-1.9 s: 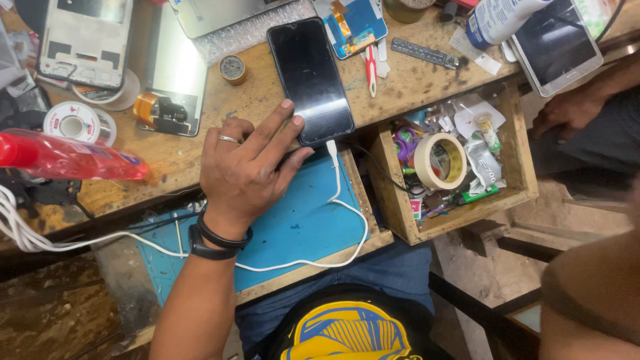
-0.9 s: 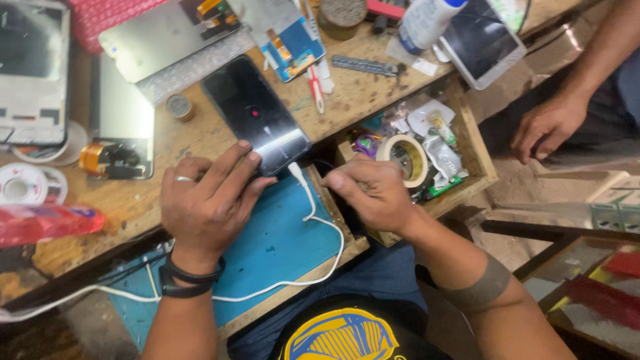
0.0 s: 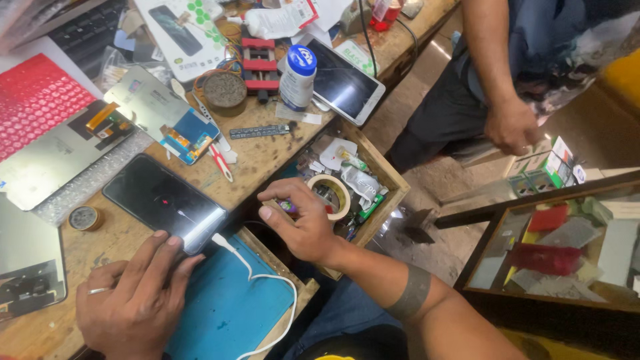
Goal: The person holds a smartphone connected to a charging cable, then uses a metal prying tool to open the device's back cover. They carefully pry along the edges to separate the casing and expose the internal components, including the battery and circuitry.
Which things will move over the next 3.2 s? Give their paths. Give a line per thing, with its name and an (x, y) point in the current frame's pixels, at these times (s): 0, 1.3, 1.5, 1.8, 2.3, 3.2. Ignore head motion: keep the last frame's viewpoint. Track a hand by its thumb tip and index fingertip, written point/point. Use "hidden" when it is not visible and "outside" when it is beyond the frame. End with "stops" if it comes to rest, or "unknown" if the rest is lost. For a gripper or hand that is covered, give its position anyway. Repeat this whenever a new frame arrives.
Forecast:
white charging cable: (278, 338) (259, 349) (259, 347) (259, 348) (259, 346) outside
left hand: (189, 254)/(171, 240) (193, 252)/(183, 238) (195, 250)/(184, 238) (195, 251)/(184, 239) (196, 252)/(184, 239) (203, 246)/(191, 231)
right hand: (266, 212)/(265, 199) (213, 247)/(225, 227) (214, 242)/(225, 226) (215, 244)/(225, 229) (215, 243)/(224, 228) (294, 190)/(302, 171)

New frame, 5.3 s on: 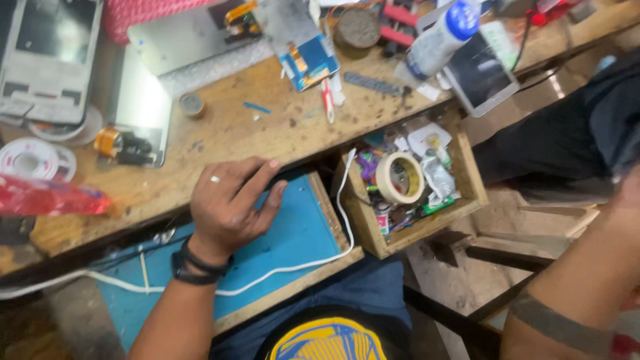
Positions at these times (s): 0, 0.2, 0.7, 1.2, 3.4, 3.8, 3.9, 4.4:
opened Oppo phone with exposed battery: hidden hidden hidden hidden hidden hidden (274, 12) (271, 178)
left hand: (280, 180)/(274, 162) (278, 182)/(272, 165) (270, 184)/(261, 174) (357, 269)/(341, 252) unknown

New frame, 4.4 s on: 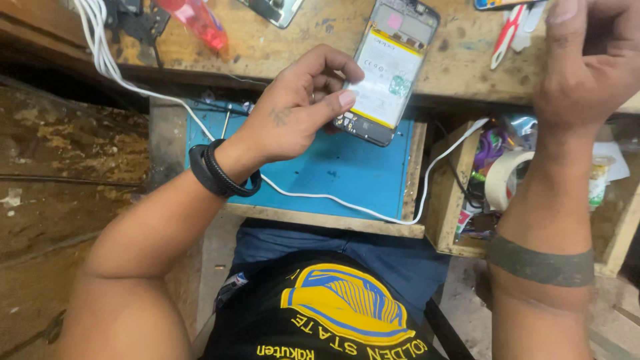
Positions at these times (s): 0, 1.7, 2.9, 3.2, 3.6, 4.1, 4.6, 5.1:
opened Oppo phone with exposed battery: (386, 70) (342, 63) (356, 85) (351, 89) (357, 90) (342, 81) (340, 62) (345, 63)
left hand: (353, 98)/(357, 76) (344, 97)/(321, 34) (338, 122)/(340, 64) (340, 134)/(342, 64) (342, 141)/(351, 67) (337, 124)/(337, 91) (347, 102)/(342, 66) (351, 103)/(352, 62)
right hand: (559, 26)/(562, 27) (466, 51)/(461, 60) unknown

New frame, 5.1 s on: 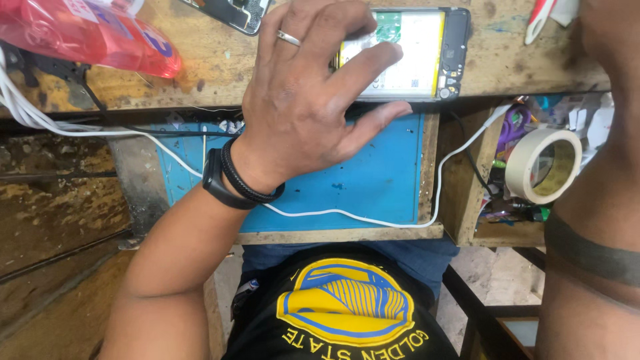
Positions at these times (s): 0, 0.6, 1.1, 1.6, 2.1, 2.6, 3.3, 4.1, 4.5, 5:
opened Oppo phone with exposed battery: (375, 54) (379, 46) (369, 43) (368, 36) (366, 40) (368, 41) (364, 42) (365, 46) (365, 45) (362, 55)
curved metal tweezers: hidden hidden (546, 49) (530, 122) (522, 119) (525, 121) hidden hidden hidden hidden
left hand: (386, 110)/(388, 54) (376, 100)/(398, 52) (397, 108)/(421, 71) (400, 96)/(428, 69) (405, 96)/(429, 78) (406, 95)/(430, 77) (387, 104)/(397, 87) (377, 112)/(399, 92) (354, 116)/(349, 96) (310, 107)/(283, 16)
right hand: (572, 29)/(574, 24) (585, 50)/(580, 38) (581, 94)/(556, 77) (497, 96)/(530, 86) (484, 94)/(521, 87) (485, 96)/(520, 86) (588, 52)/(582, 41) (587, 24)/(559, 18) (562, 30)/(549, 2) (554, 24)/outside

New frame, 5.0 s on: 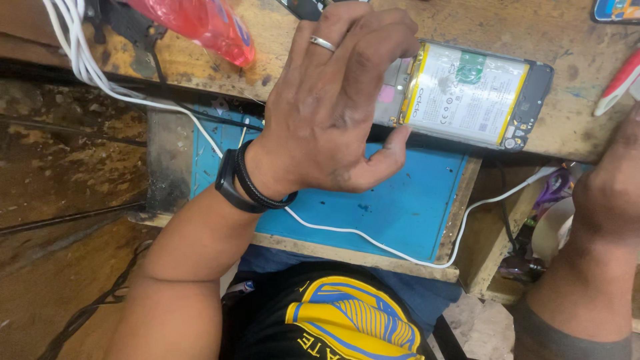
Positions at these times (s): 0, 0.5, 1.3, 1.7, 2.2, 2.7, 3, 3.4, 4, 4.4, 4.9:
opened Oppo phone with exposed battery: (452, 92) (460, 94) (488, 76) (485, 64) (483, 69) (484, 80) (493, 88) (497, 84) (491, 90) (491, 90) (487, 85)
left hand: (377, 128)/(397, 38) (385, 142)/(403, 56) (423, 179)/(432, 108) (421, 158)/(419, 127) (424, 157)/(424, 137) (406, 155)/(411, 143) (397, 155)/(420, 141) (402, 151)/(424, 137) (401, 157)/(404, 155) (411, 165)/(442, 146) (396, 156)/(421, 145)
right hand: (635, 108)/(615, 61) (628, 113)/(609, 77) (638, 118)/(614, 77) outside outside outside (626, 117)/(621, 86) (620, 119)/(609, 90) (625, 116)/(613, 90) (630, 113)/(614, 90) (638, 108)/(624, 86)

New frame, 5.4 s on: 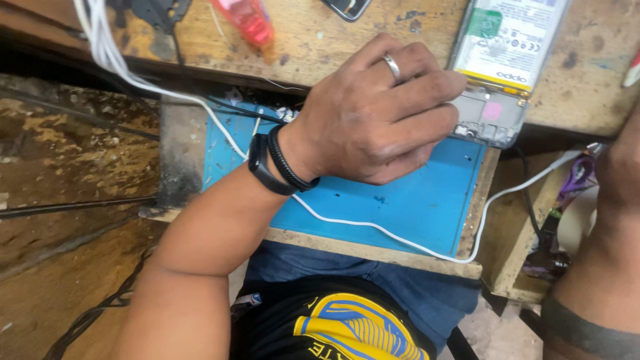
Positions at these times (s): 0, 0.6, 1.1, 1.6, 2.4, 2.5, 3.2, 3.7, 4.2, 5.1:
opened Oppo phone with exposed battery: (504, 52) (500, 58) (493, 67) (495, 69) (490, 80) (489, 81) (477, 71) (585, 90) (614, 98) (533, 34)
left hand: (416, 133)/(436, 116) (422, 132)/(443, 106) (425, 137)/(438, 117) (433, 141)/(440, 124) (429, 153)/(428, 136) (429, 154)/(426, 137) (415, 152)/(435, 135) (521, 148)/(567, 114) (520, 175)/(638, 49) (484, 55)/outside
right hand: (625, 86)/(612, 65) (626, 94)/(619, 67) (632, 104)/(621, 73) outside/(633, 80) (465, 164)/(513, 120) (464, 165)/(504, 130) (616, 123)/outside (497, 154)/outside (519, 149)/outside (595, 175)/outside

